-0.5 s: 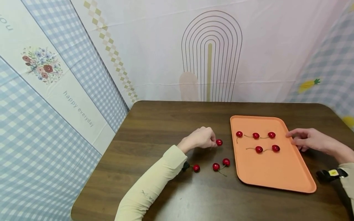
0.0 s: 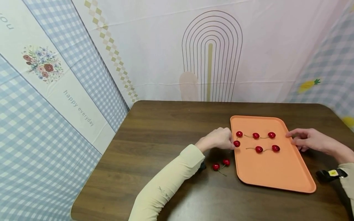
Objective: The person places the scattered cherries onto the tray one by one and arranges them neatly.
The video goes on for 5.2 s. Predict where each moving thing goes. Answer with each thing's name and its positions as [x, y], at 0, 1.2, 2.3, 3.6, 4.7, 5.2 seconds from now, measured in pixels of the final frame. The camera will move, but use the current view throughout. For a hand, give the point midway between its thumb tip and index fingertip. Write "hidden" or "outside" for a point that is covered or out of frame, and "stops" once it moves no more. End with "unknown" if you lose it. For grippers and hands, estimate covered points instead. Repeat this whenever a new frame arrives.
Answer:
red cherry with stem: [196, 168] [196, 168] [196, 168] [197, 173] [224, 154] [245, 151]
left hand: [233, 148] [243, 147] [221, 151] [190, 170] [216, 152] [237, 149]

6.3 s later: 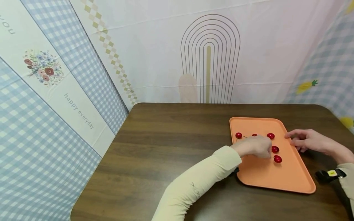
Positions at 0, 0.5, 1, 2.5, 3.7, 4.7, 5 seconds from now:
red cherry with stem: hidden hidden hidden [228, 165] [239, 157] [262, 162] [263, 164]

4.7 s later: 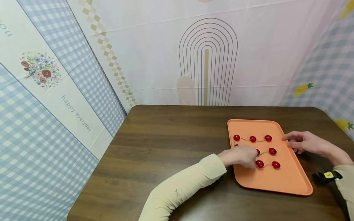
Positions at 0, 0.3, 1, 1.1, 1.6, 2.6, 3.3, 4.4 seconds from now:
left hand: [251, 163] [253, 165] [245, 158] [243, 158] [227, 164] [219, 172] [226, 171] unknown

